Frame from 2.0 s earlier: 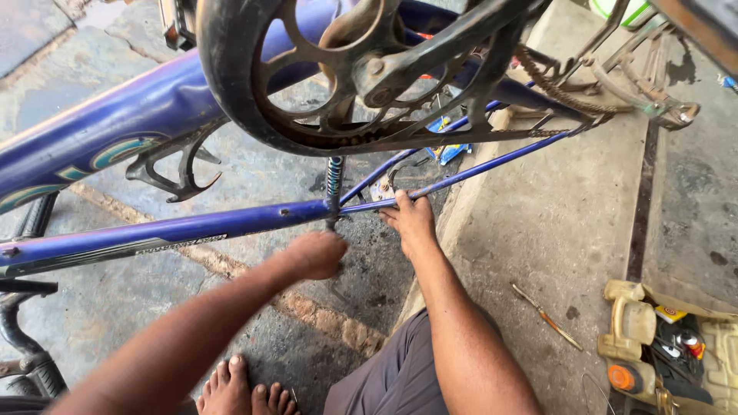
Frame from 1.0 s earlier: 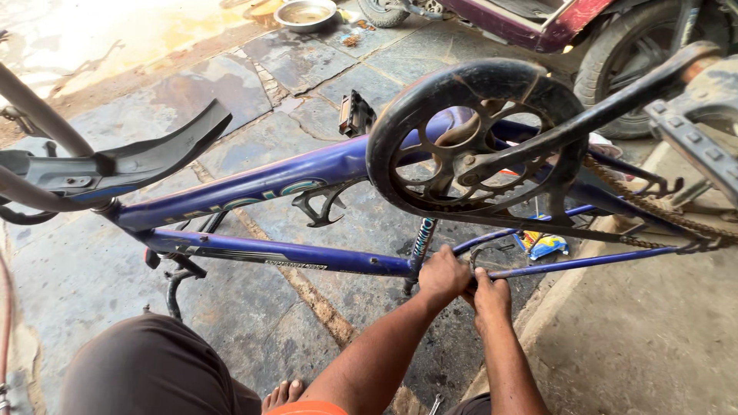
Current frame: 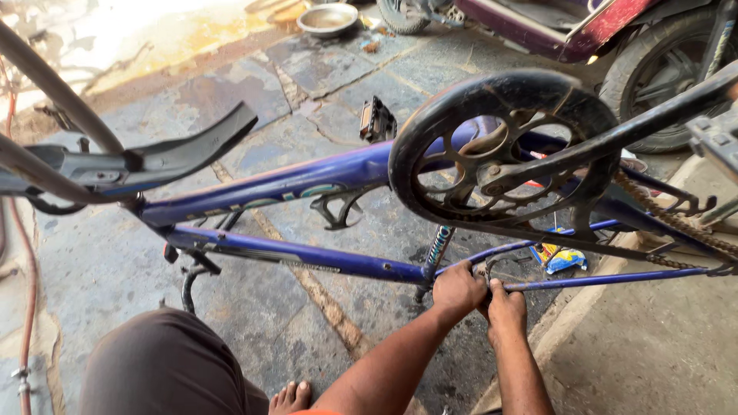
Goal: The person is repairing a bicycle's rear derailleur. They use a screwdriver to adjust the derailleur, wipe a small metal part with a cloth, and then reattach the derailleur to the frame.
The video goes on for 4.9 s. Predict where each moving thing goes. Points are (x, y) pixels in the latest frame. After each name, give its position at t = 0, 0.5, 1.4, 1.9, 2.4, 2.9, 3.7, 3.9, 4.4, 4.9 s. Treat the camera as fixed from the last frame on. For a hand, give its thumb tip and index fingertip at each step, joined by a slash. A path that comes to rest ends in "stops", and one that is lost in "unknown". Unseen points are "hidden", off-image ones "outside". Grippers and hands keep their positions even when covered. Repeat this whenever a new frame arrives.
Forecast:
left hand: (479, 276)/(469, 275) (472, 275)/(463, 273) (469, 273)/(462, 276) (471, 278)/(465, 274) (469, 278)/(464, 276) (466, 276)/(455, 268) (457, 279)/(448, 280) (453, 278)/(441, 278) (467, 279)/(445, 276) (467, 279)/(442, 274)

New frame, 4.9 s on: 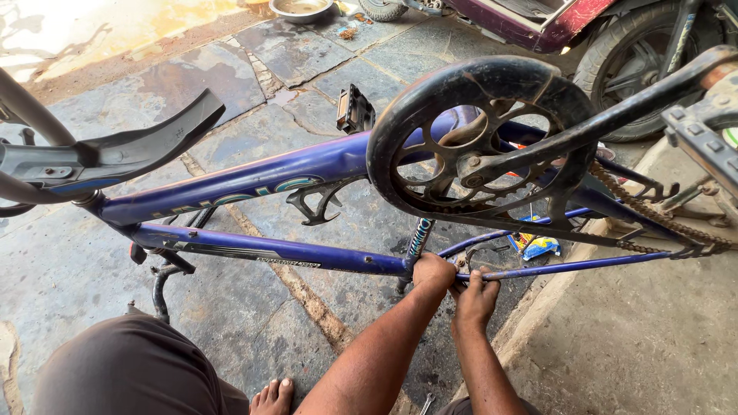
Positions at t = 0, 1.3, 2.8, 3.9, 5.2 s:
small metal plate with holes: hidden hidden (513, 360) outside hidden
left hand: (454, 268)/(429, 265) (445, 285)/(448, 286) (521, 384)/(518, 382) (519, 378)/(526, 387) outside
right hand: (478, 272)/(481, 269) (481, 272)/(477, 276) (531, 394)/(536, 382) outside outside

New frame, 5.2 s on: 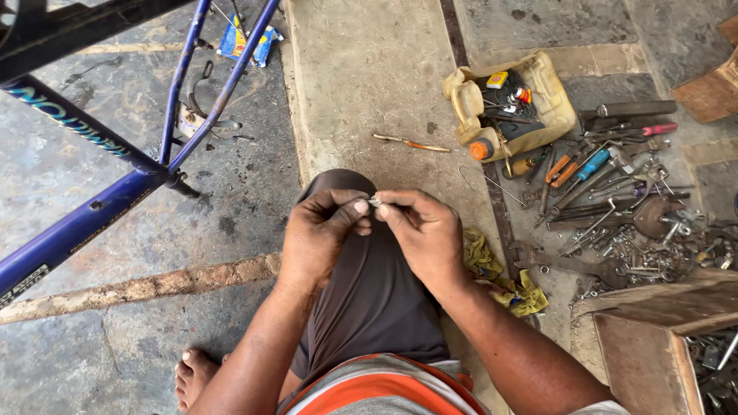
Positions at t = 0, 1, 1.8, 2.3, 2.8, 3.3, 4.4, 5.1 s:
small metal plate with holes: hidden hidden hidden (406, 214) (404, 208) hidden (386, 209) (399, 205)
reddish-brown cloth: (487, 268) (487, 268) (487, 268) (487, 268) (473, 235) (427, 211) (443, 221) (455, 208)
left hand: (360, 204)/(365, 202) (407, 233)/(403, 220) (331, 195)/(332, 187) (412, 216)/(421, 212) (399, 220)/(414, 203) (411, 223)/(423, 212) (379, 210)/(383, 207) (404, 233)/(405, 218)
right hand: (383, 208)/(382, 197) (411, 210)/(402, 209) (418, 209)/(415, 199) (461, 214)/(454, 202) (486, 245)/(493, 230) (430, 209)/(441, 189) (457, 192)/(468, 175) (445, 219)/(469, 180)

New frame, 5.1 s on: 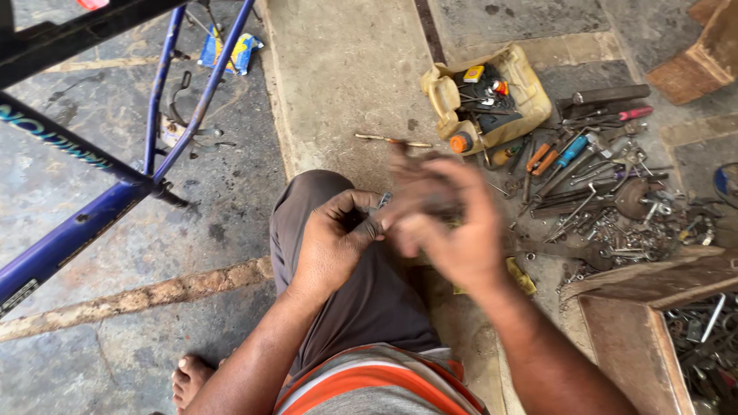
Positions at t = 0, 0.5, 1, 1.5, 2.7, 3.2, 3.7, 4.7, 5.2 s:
small metal plate with holes: (383, 202) (386, 227) (382, 224) (377, 220) (359, 200) (360, 197) (368, 197) (383, 197) (390, 193)
reddish-brown cloth: (421, 194) (452, 177) (407, 238) (465, 199) (435, 213) (437, 209) (402, 216) (447, 189) (431, 191)
left hand: (382, 225)/(382, 210) (392, 239)/(388, 229) (377, 237)/(376, 234) (380, 224)/(378, 216) (346, 201)/(356, 176) (347, 194)/(365, 178) (369, 205)/(380, 192) (361, 204)/(383, 192) (366, 208)/(387, 187)
right hand: (417, 207)/(437, 168) (456, 145)/(458, 139) (386, 212)/(395, 194) (468, 173)/(491, 158) (433, 194)/(457, 174) (430, 193)/(455, 171) (388, 209)/(383, 199) (454, 164)/(455, 162) (433, 185)/(431, 177)

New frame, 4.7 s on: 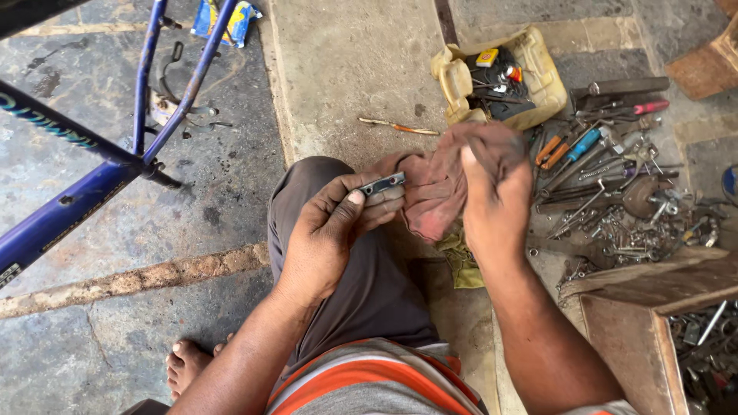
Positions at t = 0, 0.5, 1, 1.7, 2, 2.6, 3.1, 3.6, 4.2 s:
reddish-brown cloth: (452, 179) (434, 181) (413, 181) (420, 186) (418, 180) (432, 189) (435, 193) (412, 197) (478, 188)
left hand: (358, 192)/(381, 180) (364, 196)/(387, 174) (378, 205)/(395, 190) (363, 201)/(360, 201) (367, 204)/(366, 200) (369, 203)/(371, 190) (363, 195)/(364, 183) (372, 202)/(368, 189) (366, 193)/(364, 183)
right hand: (459, 151)/(460, 149) (436, 173)/(433, 165) (409, 167)/(416, 147) (428, 176)/(452, 147) (426, 174)/(442, 151) (421, 176)/(431, 169) (427, 170)/(435, 187) (393, 203)/(421, 155) (470, 162)/(490, 145)

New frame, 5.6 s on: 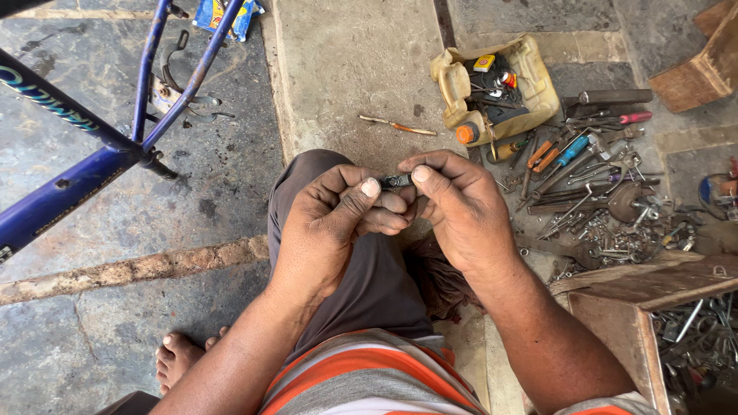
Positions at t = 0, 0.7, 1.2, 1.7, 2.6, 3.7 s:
small metal plate with holes: (394, 181) (337, 174) (373, 192) (405, 193) hidden (366, 208)
long thin metal rod: hidden hidden hidden (536, 182) hidden (448, 200)
left hand: (366, 182)/(379, 184) (353, 178)/(363, 180) (370, 203)/(376, 190) (400, 221)/(408, 199) (189, 317)/(176, 316) (359, 227)/(358, 206)
right hand: (421, 173)/(407, 168) (411, 181)/(408, 181) (489, 196)/(493, 190) (442, 198)/(449, 191) outside (400, 191)/(404, 185)

